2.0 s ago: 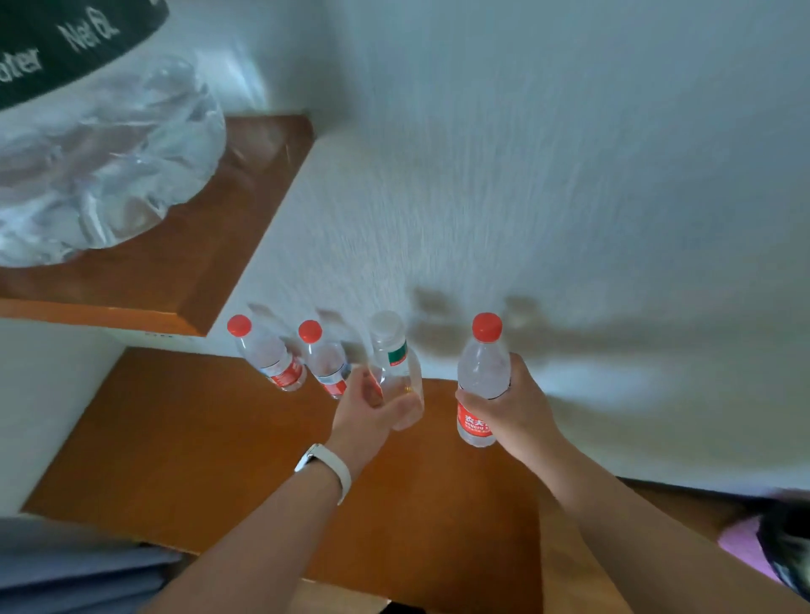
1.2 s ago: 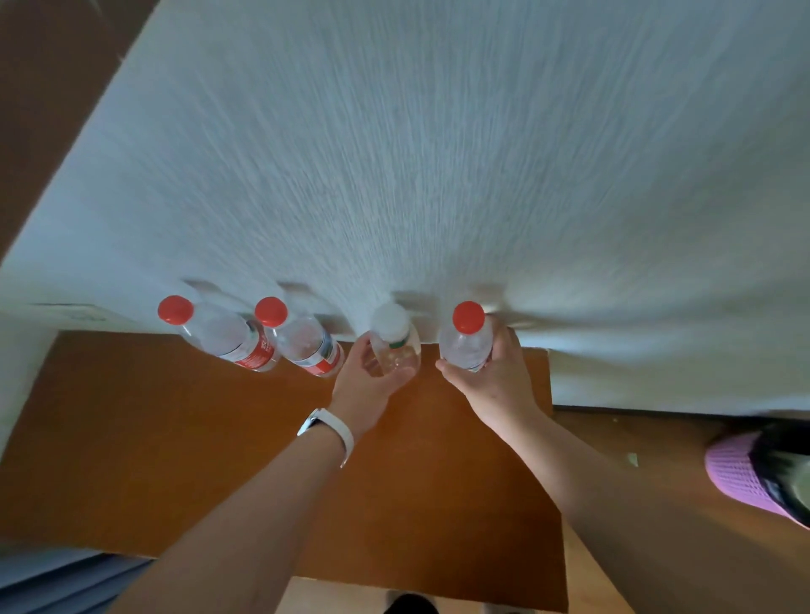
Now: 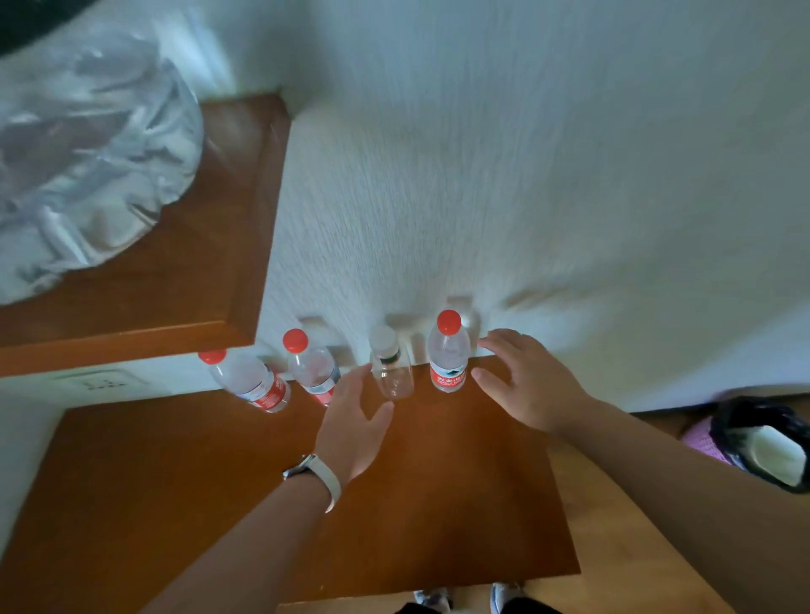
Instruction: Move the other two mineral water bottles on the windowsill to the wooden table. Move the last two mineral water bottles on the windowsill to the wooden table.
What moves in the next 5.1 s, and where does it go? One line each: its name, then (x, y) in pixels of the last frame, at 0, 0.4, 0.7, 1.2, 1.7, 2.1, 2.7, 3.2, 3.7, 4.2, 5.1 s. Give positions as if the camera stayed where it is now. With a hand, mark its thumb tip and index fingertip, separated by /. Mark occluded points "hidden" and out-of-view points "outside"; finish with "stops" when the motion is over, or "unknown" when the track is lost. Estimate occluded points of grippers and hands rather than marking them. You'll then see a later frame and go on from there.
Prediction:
left hand: (390, 400)/(369, 361) (377, 418)/(362, 377) (375, 463)/(346, 417) outside unknown
right hand: (478, 370)/(479, 345) (463, 406)/(462, 374) (455, 443)/(442, 398) outside/(247, 606) outside unknown

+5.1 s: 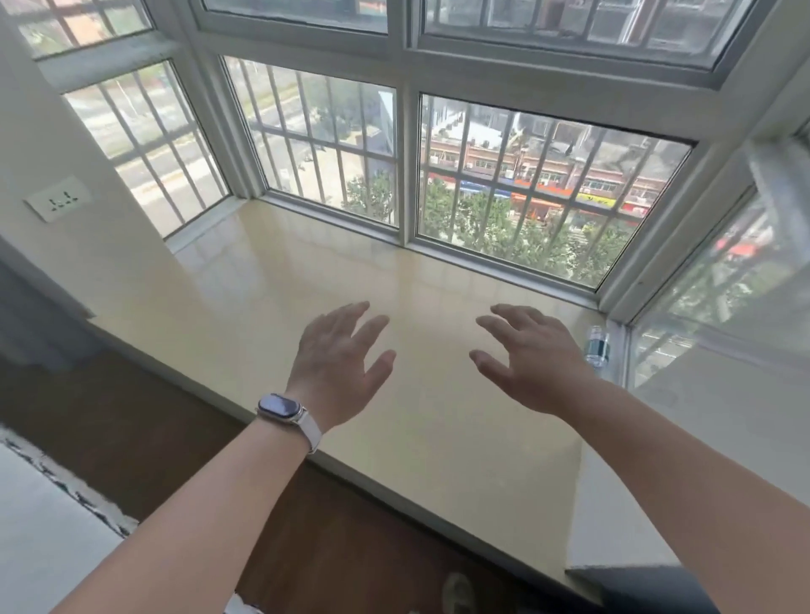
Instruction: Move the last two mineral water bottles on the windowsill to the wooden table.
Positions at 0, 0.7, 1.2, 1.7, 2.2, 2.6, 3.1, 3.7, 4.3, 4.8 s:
white-capped water bottle with green label: (536, 353) (536, 353) (536, 353) (536, 353) (536, 353) (536, 353) (537, 354) (528, 346) (522, 303) (532, 271)
white-capped water bottle with green and orange label: (597, 347) (597, 347) (597, 347) (597, 347) (597, 347) (597, 347) (597, 347) (598, 347) (584, 331) (572, 322)
left hand: (389, 350)/(381, 321) (426, 279)/(416, 254) (419, 241)/(421, 224) (447, 242)/(456, 231) (529, 301)/(531, 295) (543, 335)/(540, 328) (550, 351)/(527, 335) (537, 348)/(530, 335) (526, 314)/(523, 294) (537, 285)/(537, 259)
right hand: (474, 352)/(479, 320) (479, 273)/(484, 248) (475, 259)/(488, 247) (486, 251)/(508, 246) (554, 322)/(568, 326) (577, 354)/(592, 356) (580, 386)/(600, 393) (592, 370)/(602, 377) (613, 323)/(618, 324) (637, 299)/(628, 305)

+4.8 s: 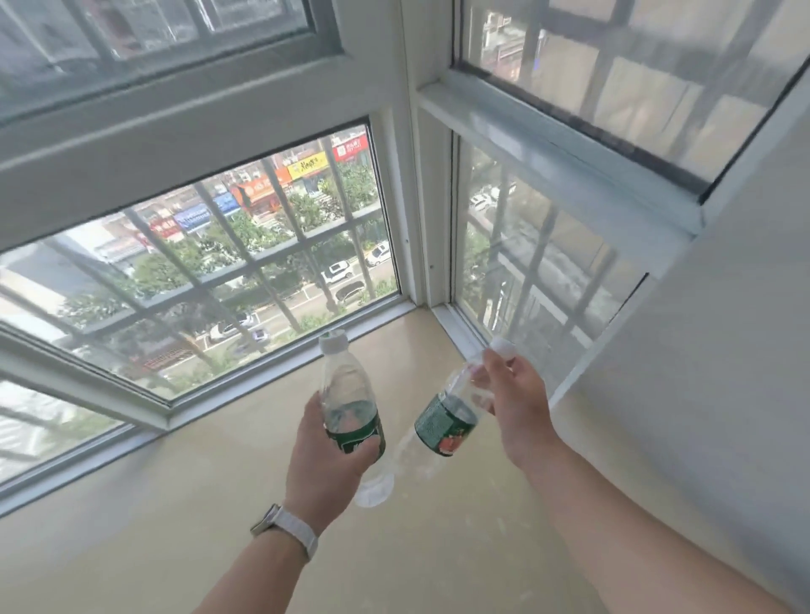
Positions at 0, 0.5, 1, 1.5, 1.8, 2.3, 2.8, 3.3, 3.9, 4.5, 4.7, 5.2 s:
white-capped water bottle with green label: (353, 422) (315, 480) (301, 547) outside outside hidden hidden hidden hidden hidden hidden hidden
white-capped water bottle with green and orange label: (445, 422) (440, 413) (501, 512) outside hidden hidden hidden hidden hidden hidden hidden hidden
left hand: (380, 445)/(344, 398) (344, 505)/(307, 446) (338, 571)/(294, 498) outside outside unknown
right hand: (483, 351)/(481, 364) (497, 326)/(483, 345) (532, 413)/(526, 424) outside unknown

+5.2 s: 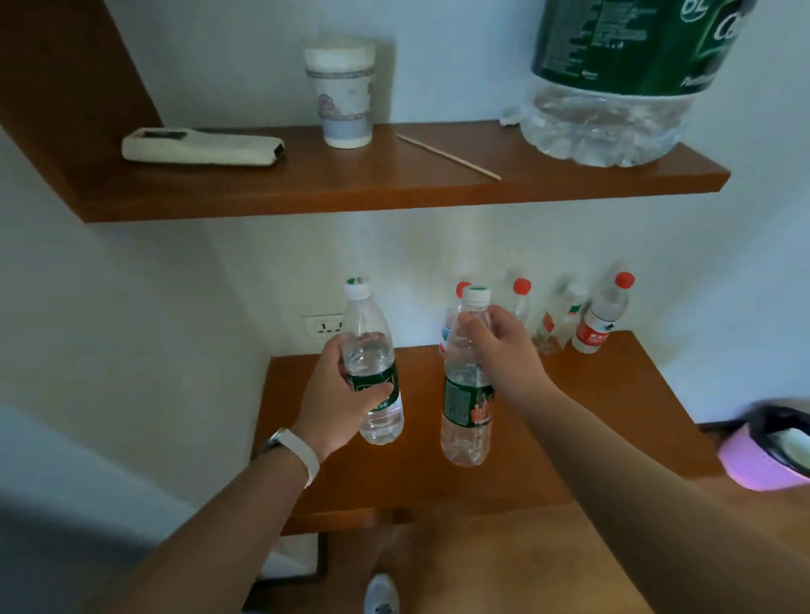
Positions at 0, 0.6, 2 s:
white-capped water bottle with green label: (372, 367) (355, 334) (374, 324)
white-capped water bottle with green and orange label: (470, 385) (409, 333) (410, 322)
left hand: (391, 392)/(368, 340) (373, 352)/(354, 315) (390, 341)/(370, 314)
right hand: (462, 309)/(459, 316) (401, 284)/(405, 294) (401, 309)/(415, 298)

